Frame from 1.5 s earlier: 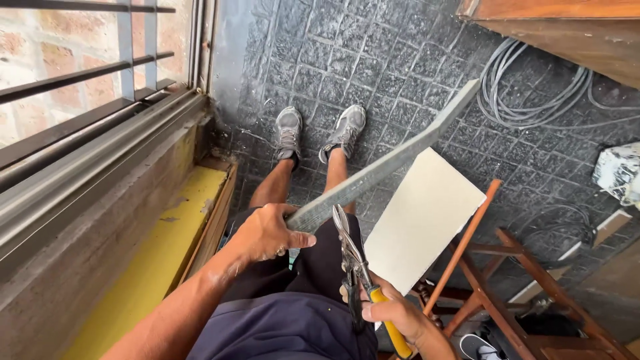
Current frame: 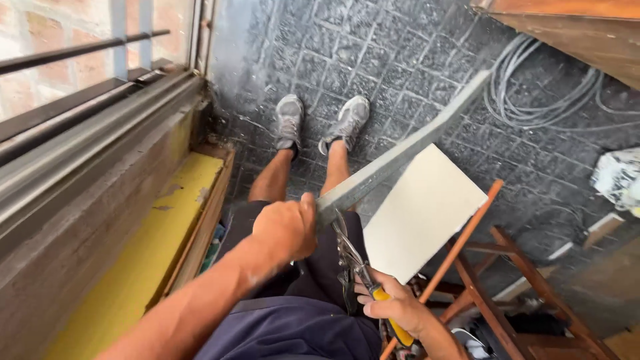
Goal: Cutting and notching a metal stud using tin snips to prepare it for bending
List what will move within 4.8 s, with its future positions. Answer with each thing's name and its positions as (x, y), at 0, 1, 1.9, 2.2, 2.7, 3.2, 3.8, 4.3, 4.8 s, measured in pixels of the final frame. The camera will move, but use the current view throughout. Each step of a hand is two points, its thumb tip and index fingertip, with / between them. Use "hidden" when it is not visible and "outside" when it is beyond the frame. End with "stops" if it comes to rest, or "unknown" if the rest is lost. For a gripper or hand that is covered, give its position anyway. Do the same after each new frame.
bent galvanized metal stud: (395, 158) (388, 148) (392, 147) (391, 146) (385, 146) (380, 155) (381, 154) (376, 155) (381, 159)
yellow-handled tin snips: (364, 277) (357, 277) (362, 263) (362, 263) (350, 263) (349, 266) (352, 265) (340, 266) (344, 268)
left hand: (309, 227)/(306, 206) (297, 244)/(297, 222) (300, 243)/(297, 220) (298, 240)/(298, 219) (292, 247)/(294, 220) (284, 247)/(291, 229) (290, 244)/(295, 226) (282, 242)/(290, 225) (287, 244)/(292, 226)
right hand: (365, 309)/(361, 272) (365, 313)/(361, 274) (380, 302)/(361, 273) (381, 306)/(360, 265) (358, 296)/(354, 255) (350, 291)/(349, 260) (349, 288)/(350, 255) (346, 294)/(337, 256) (351, 294)/(340, 252)

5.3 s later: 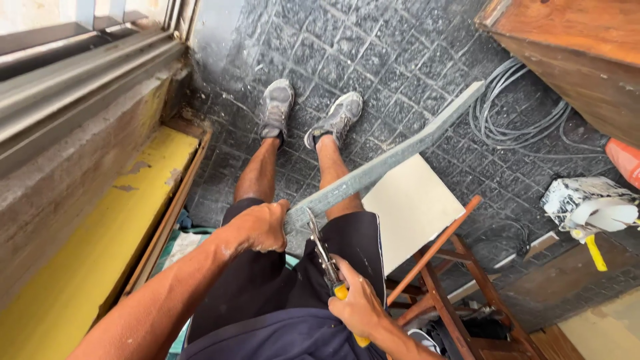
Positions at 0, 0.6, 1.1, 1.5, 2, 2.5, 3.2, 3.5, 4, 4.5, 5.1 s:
bent galvanized metal stud: (384, 163) (392, 167) (393, 155) (394, 156) (397, 152) (404, 151) (392, 170) (388, 169) (388, 165) (388, 156) (388, 160)
yellow-handled tin snips: (333, 275) (349, 280) (349, 270) (343, 275) (343, 276) (348, 272) (359, 278) (355, 278) (348, 280) stops
left hand: (275, 244)/(280, 223) (289, 253)/(292, 230) (291, 243)/(295, 218) (288, 241)/(291, 221) (290, 246)/(293, 225) (293, 247)/(293, 225) (286, 264)/(291, 246) (287, 266)/(288, 244) (287, 264)/(285, 238) stops
right hand: (335, 299)/(328, 255) (344, 302)/(344, 275) (352, 294)/(345, 273) (348, 300)/(338, 269) (344, 290)/(341, 275) (345, 288)/(348, 278) (374, 306)/(348, 272) (366, 307)/(346, 273) (352, 308)/(338, 276) (354, 304)/(337, 277) (355, 305)/(337, 270)

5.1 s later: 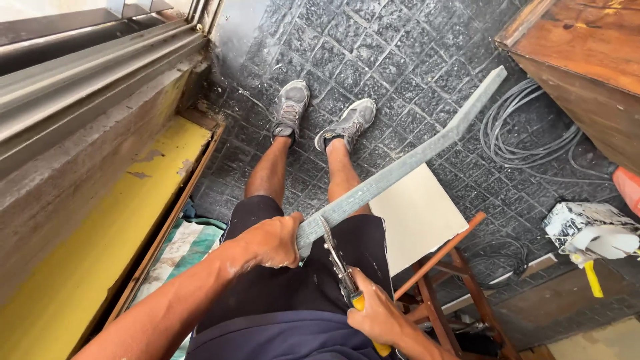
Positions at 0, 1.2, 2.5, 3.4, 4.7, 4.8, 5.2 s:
bent galvanized metal stud: (400, 170) (393, 162) (383, 163) (381, 161) (380, 162) stops
yellow-handled tin snips: (348, 284) (353, 283) (353, 283) (342, 286) (336, 282) (336, 282) (331, 282)
left hand: (290, 260)/(294, 235) (289, 262)/(293, 236) (280, 266)/(281, 239) (275, 261)/(281, 236) stops
right hand: (355, 310)/(339, 273) (368, 310)/(351, 270) (355, 305)/(349, 272) (356, 314)/(334, 274) (334, 304)/(326, 283) (334, 305)/(322, 275) (328, 296)/(324, 283)

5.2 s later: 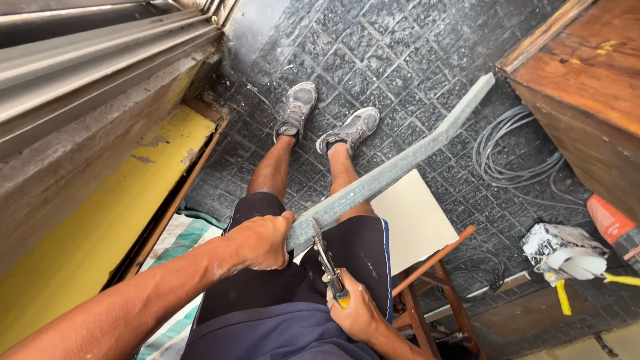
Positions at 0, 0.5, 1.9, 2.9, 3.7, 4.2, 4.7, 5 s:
bent galvanized metal stud: (390, 172) (392, 170) (395, 169) (388, 153) (379, 145) stops
yellow-handled tin snips: (334, 281) (332, 281) (344, 293) (358, 295) (356, 293) (357, 288) (355, 285) (354, 284)
left hand: (281, 254)/(285, 232) (281, 251)/(288, 230) (316, 294)/(308, 263) (302, 267)/(301, 238) (285, 256)/(285, 225) stops
right hand: (330, 295)/(327, 283) (327, 290)/(325, 281) (335, 301)/(335, 286) (377, 331)/(347, 274) (385, 332)/(352, 275) (376, 325)/(352, 273) (377, 320)/(352, 270) (375, 319)/(346, 269)

